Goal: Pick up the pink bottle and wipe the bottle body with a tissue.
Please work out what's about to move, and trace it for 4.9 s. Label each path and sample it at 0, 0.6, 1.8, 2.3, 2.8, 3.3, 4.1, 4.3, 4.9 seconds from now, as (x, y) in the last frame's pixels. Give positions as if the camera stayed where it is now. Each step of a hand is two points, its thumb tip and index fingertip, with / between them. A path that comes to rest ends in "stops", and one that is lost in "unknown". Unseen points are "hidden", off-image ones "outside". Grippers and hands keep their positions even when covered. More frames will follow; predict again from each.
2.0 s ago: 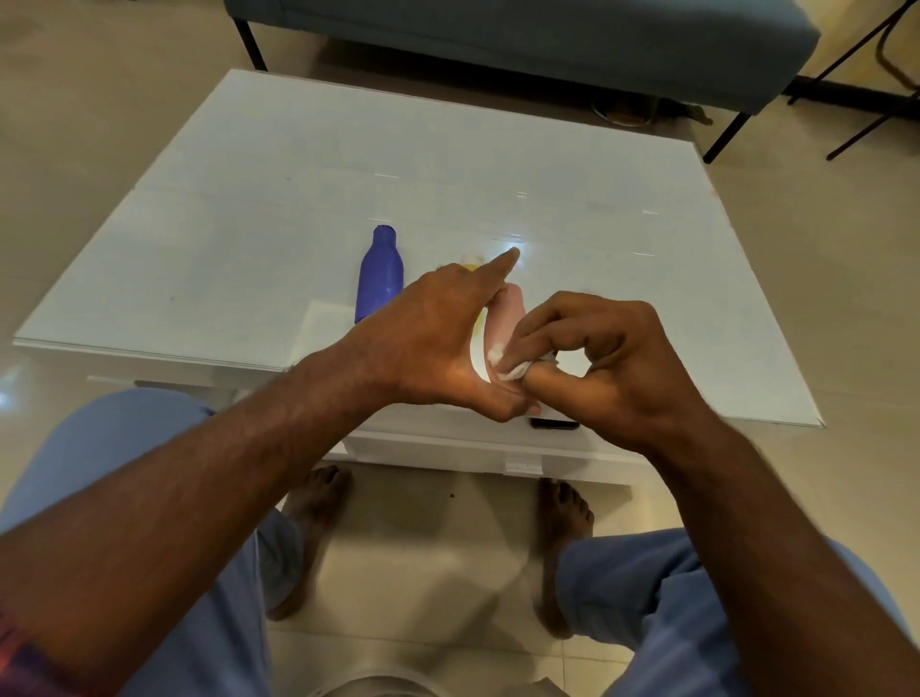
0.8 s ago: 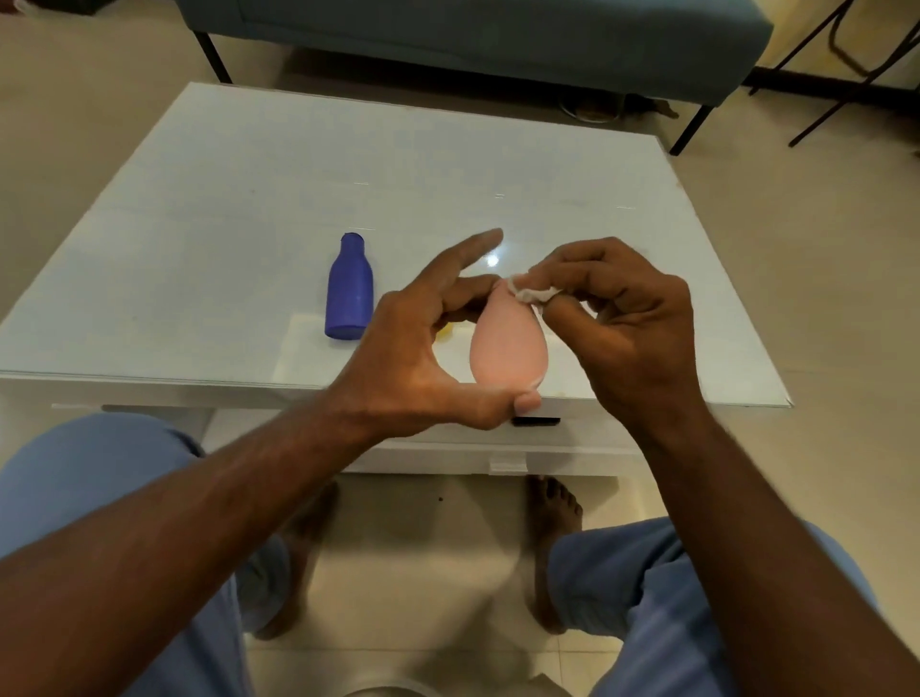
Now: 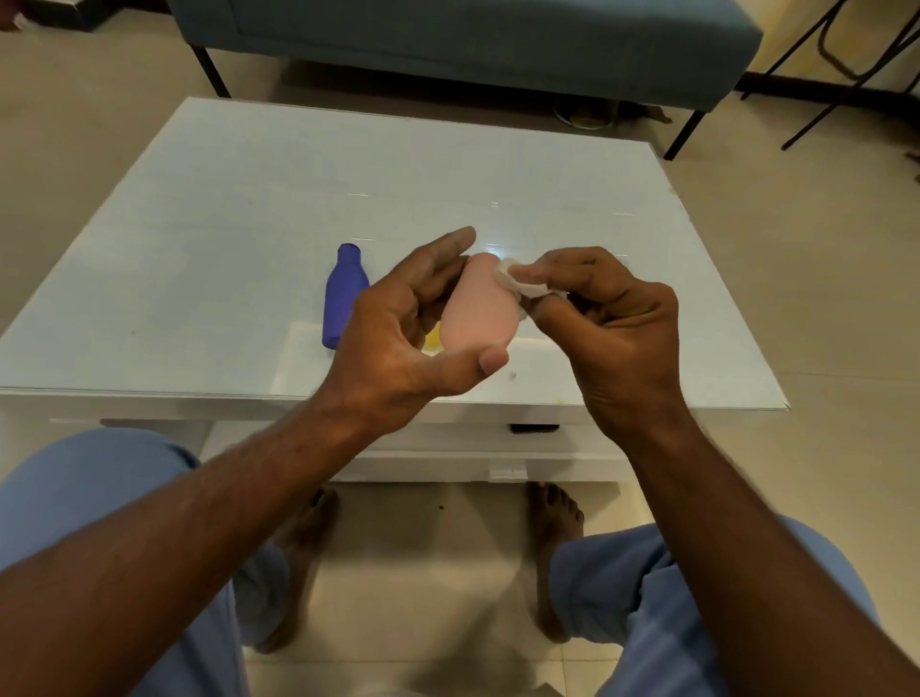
pink bottle: (480, 310) (455, 259) (491, 353) (468, 308) (493, 295) (482, 318) (452, 305) (469, 297) (497, 315)
crumpled white tissue: (520, 282) (524, 275) (500, 317) (499, 340) (455, 319) (516, 292) (477, 332) (533, 278) (525, 272)
left hand: (505, 331)/(461, 240) (472, 268)/(442, 231) (519, 415)/(489, 288) (505, 364)/(466, 258) (525, 356)/(484, 235) (506, 376)/(476, 246) (497, 356)/(442, 250) (494, 313)/(469, 266) (483, 327)/(476, 288)
right hand: (530, 293)/(529, 253) (529, 274)/(528, 249) (517, 316)/(505, 310) (527, 349)/(511, 347) (532, 291)/(486, 306) (530, 299)/(524, 273) (511, 327)/(492, 309) (544, 283)/(540, 265) (543, 277)/(529, 260)

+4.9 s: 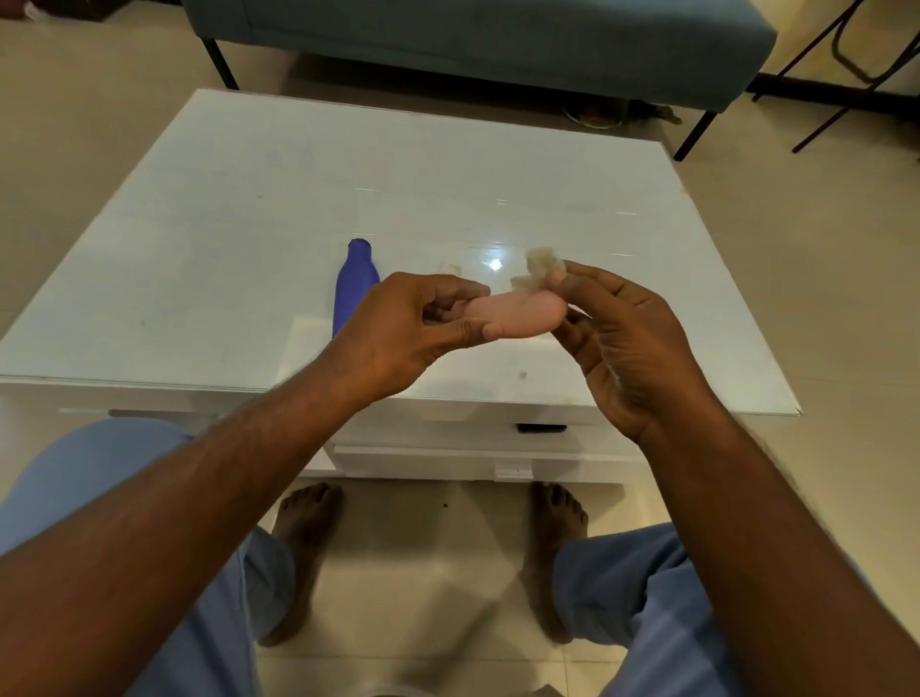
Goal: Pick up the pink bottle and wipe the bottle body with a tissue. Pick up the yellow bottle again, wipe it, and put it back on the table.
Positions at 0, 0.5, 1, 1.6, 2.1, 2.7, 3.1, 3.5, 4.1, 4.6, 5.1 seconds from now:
pink bottle: (512, 313) (494, 301) (505, 321) (480, 337) (483, 321) (532, 309) (525, 299) (520, 313) (514, 295) stops
crumpled white tissue: (540, 270) (530, 285) (525, 294) (490, 314) (575, 267) (641, 261) (656, 263) (649, 259) (611, 286) (535, 371) hidden
left hand: (499, 325)/(490, 286) (493, 301)/(481, 328) (498, 294)/(457, 341) (473, 269)/(456, 331) (473, 276)/(449, 299) (522, 319)/(524, 287) (527, 263)/(510, 236) (529, 274)/(505, 261) (395, 301)/(393, 292) (393, 323)/(383, 297) (499, 327)/(463, 204)
right hand: (560, 276)/(545, 258) (551, 286)/(555, 268) (541, 294)/(542, 280) (502, 319)/(501, 315) (585, 271)/(580, 266) (645, 268)/(652, 259) (661, 268)/(666, 264) (649, 268)/(660, 268) (618, 278)/(606, 277) (546, 393)/(562, 346) (537, 362)/(571, 282)

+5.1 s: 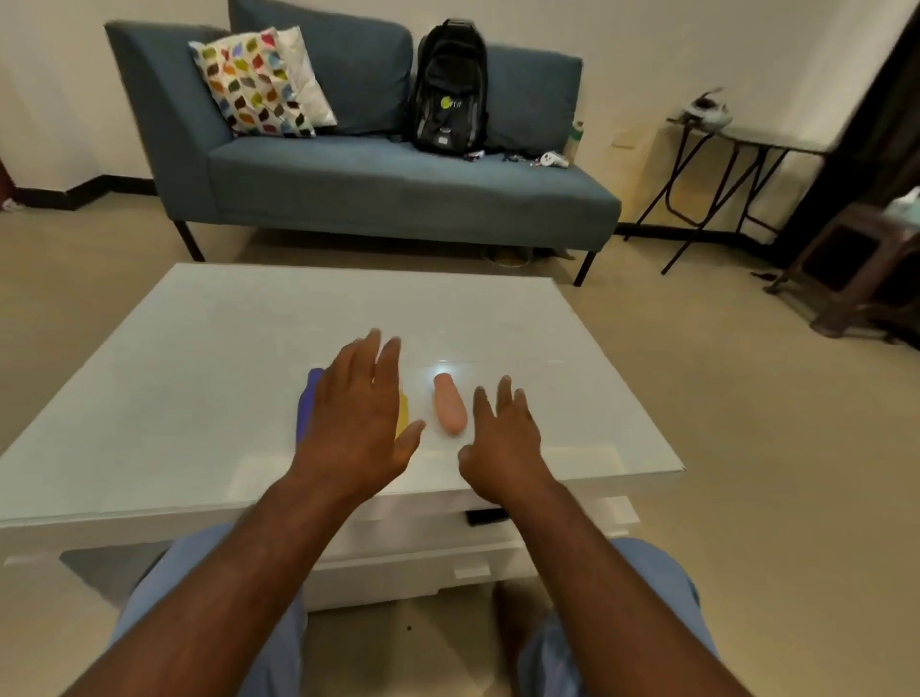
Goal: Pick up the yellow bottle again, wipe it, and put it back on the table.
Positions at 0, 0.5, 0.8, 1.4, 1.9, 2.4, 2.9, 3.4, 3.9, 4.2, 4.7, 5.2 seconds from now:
crumpled white tissue: hidden hidden hidden (487, 439) (475, 389) (435, 415) (443, 409) (402, 384) (410, 433) (444, 375) (441, 389) (416, 362)
yellow bottle with clear cap: (401, 412) (401, 412) (401, 412) (401, 412) (401, 412) (401, 412) (401, 412) (399, 411) (402, 406) (408, 414) (418, 405) (410, 379)
left hand: (430, 416)/(396, 334) (423, 489)/(417, 381) (378, 482)/(378, 385) (380, 463)/(367, 401) (412, 446)/(409, 389) (418, 455)/(412, 403) (420, 458)/(412, 404) (420, 474)/(417, 418) (420, 471)/(420, 434) (405, 413)/(389, 396) (428, 406)/(421, 411) (388, 357)/(416, 380)
right hand: (469, 447)/(487, 382) (445, 448)/(473, 367) (491, 449)/(509, 371) (496, 428)/(506, 405) (481, 392)/(473, 377) (442, 412)/(437, 391) (446, 406)/(449, 394) (418, 416)/(405, 383) (428, 438)/(420, 403) (460, 378)/(451, 367) (437, 387)/(435, 375) (422, 363)/(418, 354)

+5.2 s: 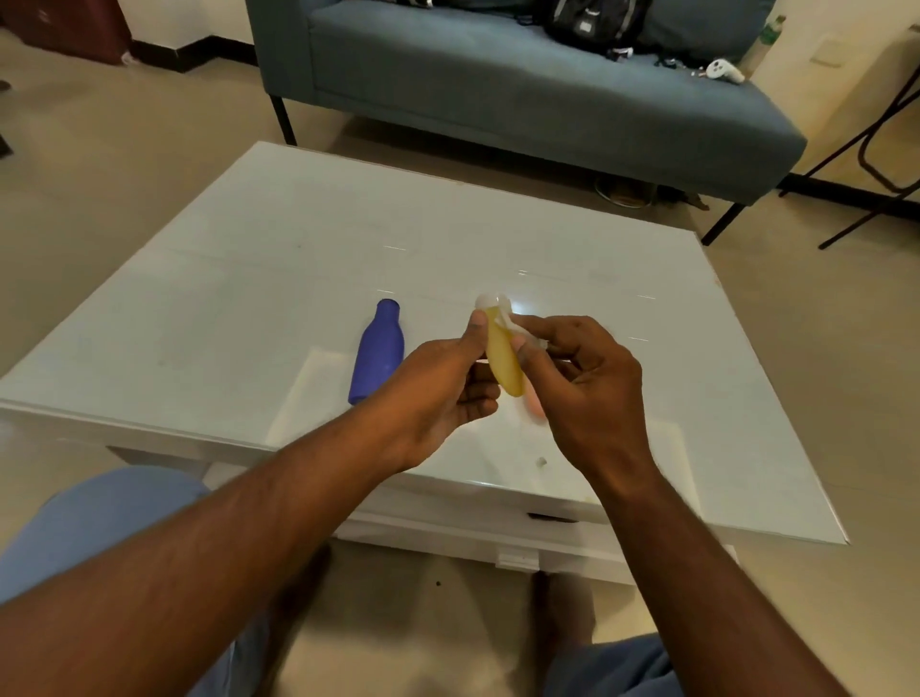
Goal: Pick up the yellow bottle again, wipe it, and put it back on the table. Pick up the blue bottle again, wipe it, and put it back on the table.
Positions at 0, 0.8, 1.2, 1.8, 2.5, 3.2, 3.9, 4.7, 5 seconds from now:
crumpled white tissue: (517, 331) (540, 366) (534, 353) (553, 350) (537, 345) (490, 396) (549, 364) stops
yellow bottle with clear cap: (502, 348) (502, 346) (513, 359) (516, 362) (513, 364) (476, 318) (479, 370) (459, 382) (459, 382)
blue bottle: (377, 354) (377, 354) (377, 354) (377, 354) (377, 354) (377, 354) (377, 354) (384, 360) (412, 327)
left hand: (481, 317)/(510, 353) (483, 322)/(493, 346) (493, 329)/(522, 356) (495, 330)/(524, 362) (498, 335)/(516, 363) (454, 298)/(477, 322) (463, 400)/(460, 328) (394, 370)/(346, 336) (441, 349)/(410, 342)
right hand: (525, 335)/(522, 320) (569, 357)/(547, 355) (536, 358)/(544, 321) (570, 352)/(560, 335) (542, 344)/(539, 326) (503, 379)/(486, 371) (574, 359)/(557, 340) (574, 351)/(564, 338) (568, 354)/(567, 336)

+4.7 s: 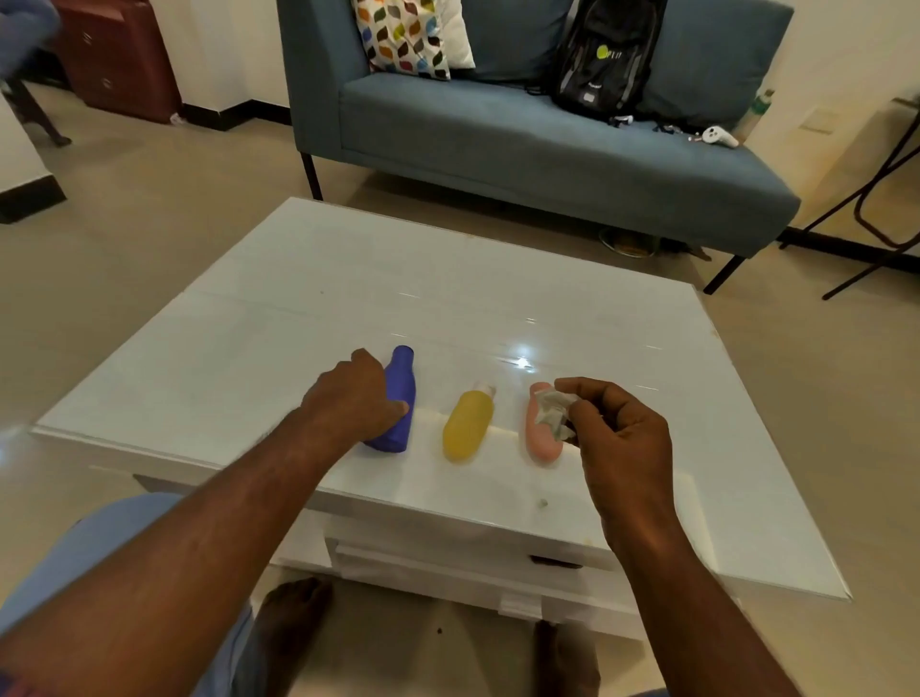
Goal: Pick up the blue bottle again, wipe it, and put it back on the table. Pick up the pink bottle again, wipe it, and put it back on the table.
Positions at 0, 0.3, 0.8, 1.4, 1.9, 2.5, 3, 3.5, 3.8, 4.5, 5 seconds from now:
pink bottle: (542, 427) (542, 427) (542, 427) (542, 427) (542, 427) (542, 427) (542, 427) (542, 427) (542, 427) (540, 420) (531, 385)
crumpled white tissue: (556, 411) (552, 409) (497, 433) (486, 448) (496, 437) (467, 469) (509, 443) (522, 444) (580, 434) hidden hidden
blue bottle: (395, 401) (422, 373) (468, 411) (479, 402) (481, 404) (476, 386) (381, 380) (387, 400) (379, 396) stops
left hand: (404, 409)/(360, 376) (448, 392)/(420, 385) (466, 353)/(483, 391) (466, 355)/(492, 402) (465, 351)/(489, 402) (464, 337)/(482, 393) (408, 385)/(365, 365) (388, 404)/(362, 360) (392, 443)/(377, 367) (434, 443)/(435, 380) (488, 372)/(475, 385)
right hand: (570, 398)/(560, 385) (564, 400)/(562, 384) (499, 430)/(494, 420) (482, 443)/(477, 435) (493, 437)/(497, 427) (467, 464)/(468, 456) (526, 435)/(517, 423) (535, 432)/(527, 419) (605, 434)/(573, 433) (519, 443)/(565, 450) (529, 408)/(547, 425)

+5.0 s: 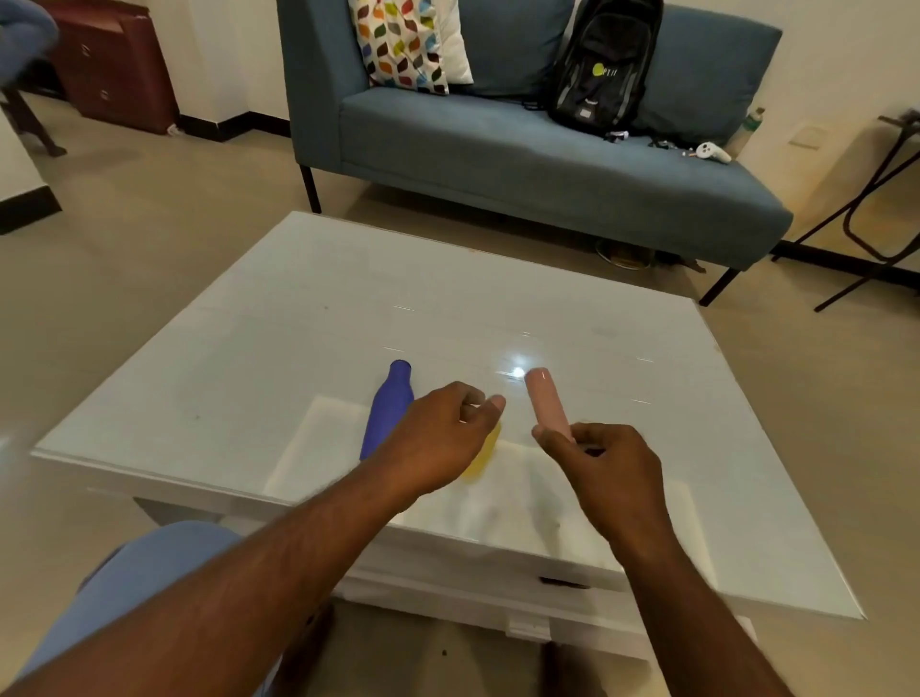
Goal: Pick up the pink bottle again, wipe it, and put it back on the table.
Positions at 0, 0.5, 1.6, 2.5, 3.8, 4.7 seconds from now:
pink bottle: (548, 407) (505, 448) (523, 486) (564, 502) (563, 414) (558, 442)
crumpled white tissue: hidden (545, 418) (502, 505) (529, 457) (481, 454) (507, 470)
left hand: (503, 393)/(489, 405) (504, 388)/(525, 413) (476, 409)/(508, 446) (500, 404)/(516, 422) (488, 400)/(516, 426) (491, 394)/(523, 419)
right hand: (543, 428)/(560, 445) (553, 425)/(551, 390) (498, 524)/(493, 505) (532, 462)/(532, 456) (472, 490)/(471, 484) (497, 485)/(501, 477)

